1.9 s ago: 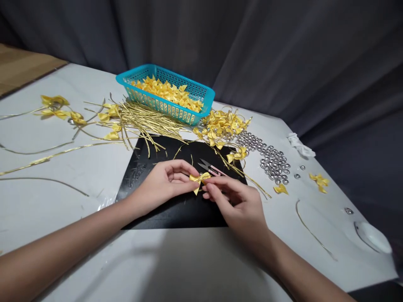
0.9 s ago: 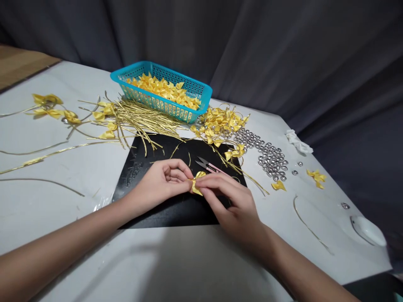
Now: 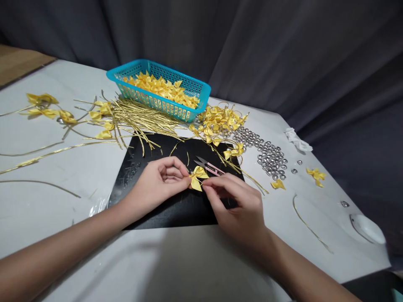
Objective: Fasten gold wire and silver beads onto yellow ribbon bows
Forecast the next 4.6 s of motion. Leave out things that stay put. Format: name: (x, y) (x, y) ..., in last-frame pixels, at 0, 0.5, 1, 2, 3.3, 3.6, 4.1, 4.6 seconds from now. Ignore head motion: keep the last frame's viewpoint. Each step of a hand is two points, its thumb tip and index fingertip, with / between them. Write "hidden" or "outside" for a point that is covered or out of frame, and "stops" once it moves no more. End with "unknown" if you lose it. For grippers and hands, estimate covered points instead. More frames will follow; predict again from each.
right hand: (211, 185)/(203, 189) (208, 185)/(200, 190) (206, 187)/(198, 190) (205, 186)/(198, 192) (199, 182)/(198, 183) stops

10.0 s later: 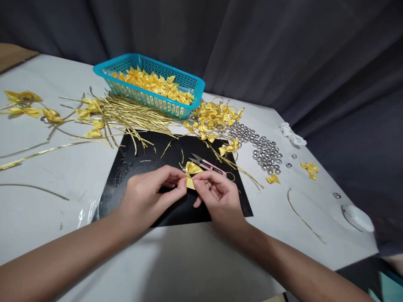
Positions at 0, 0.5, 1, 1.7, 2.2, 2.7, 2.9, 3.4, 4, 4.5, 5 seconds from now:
yellow ribbon bow with gold wire and silver bead: (191, 174) (191, 174) (192, 178) (193, 181) (191, 180) (194, 177) (194, 178) (194, 180) (194, 178) (198, 179) (198, 179)
left hand: (184, 181)/(185, 182) (184, 182)/(184, 181) (193, 181)/(189, 186) (186, 186)/(190, 190) (184, 186)/(185, 190) (187, 180)/(186, 184) (187, 182)/(187, 185) (186, 184)/(187, 186) (187, 184)/(187, 184) (191, 189)/(191, 187) (192, 187)/(190, 185)
right hand: (193, 180)/(192, 182) (191, 181)/(191, 182) (189, 185)/(187, 185) (189, 188)/(186, 185) (190, 187)/(186, 186) (202, 186)/(198, 187) (202, 188)/(196, 190) (200, 190)/(196, 191) (198, 192)/(195, 192) (196, 194)/(193, 193) (196, 196)/(193, 194)

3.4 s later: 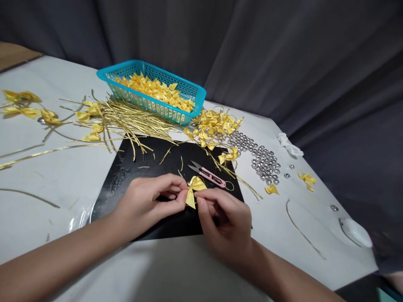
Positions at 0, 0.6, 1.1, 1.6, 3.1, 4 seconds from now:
left hand: (185, 193)/(185, 195) (186, 194)/(186, 194) (190, 200)/(190, 197) stops
right hand: (200, 200)/(195, 202) (197, 202)/(194, 202) (195, 205)/(192, 204) (195, 208)/(192, 206) (195, 209)/(192, 209) (196, 203)/(191, 204)

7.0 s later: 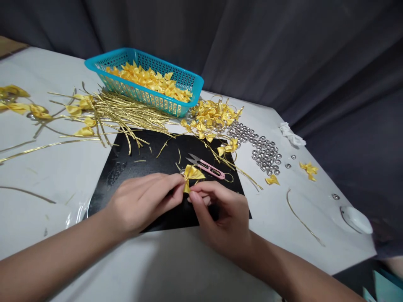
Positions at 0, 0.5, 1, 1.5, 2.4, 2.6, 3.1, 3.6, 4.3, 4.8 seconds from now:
yellow ribbon bow with gold wire and silver bead: (191, 175) (193, 178) (194, 194) (197, 189) (194, 188) (194, 188) (192, 198) (198, 201) (197, 196) (196, 194)
left hand: (180, 187)/(184, 183) (178, 193)/(183, 187) (181, 205)/(193, 204) (182, 194)/(186, 194) (183, 190)/(185, 191) (184, 189)/(186, 192) (185, 196)/(185, 199) (187, 201)/(183, 208) (185, 200)/(187, 204) (188, 199)/(188, 201)
right hand: (194, 196)/(190, 192) (195, 192)/(187, 191) (194, 184)/(191, 192) (203, 168)/(196, 173) (203, 194)/(206, 190) (201, 176)/(201, 171) (193, 183)/(194, 190) (208, 168)/(207, 176) (245, 153)/(243, 159) (259, 157)/(258, 164)

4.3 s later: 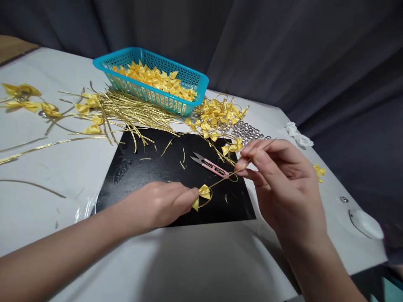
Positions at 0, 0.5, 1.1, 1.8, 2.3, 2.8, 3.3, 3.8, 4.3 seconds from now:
yellow ribbon bow with gold wire and silver bead: (202, 195) (201, 192) (200, 192) (200, 185) (193, 182) (193, 180) (194, 180) stops
left hand: (189, 198)/(191, 202) (193, 197)/(192, 200) (188, 195)/(192, 198) (187, 194)/(194, 191) (190, 181)/(191, 171) (190, 180)/(189, 177) (194, 182)/(195, 183) (189, 175)/(190, 173) (189, 172)/(189, 172)
right hand: (252, 152)/(250, 158) (267, 156)/(266, 163) (263, 155)/(267, 163) (281, 150)/(282, 156) (254, 146)/(253, 152) (221, 163)/(220, 170) (203, 175)/(199, 185) (207, 176)/(210, 190) (209, 182)/(212, 197)

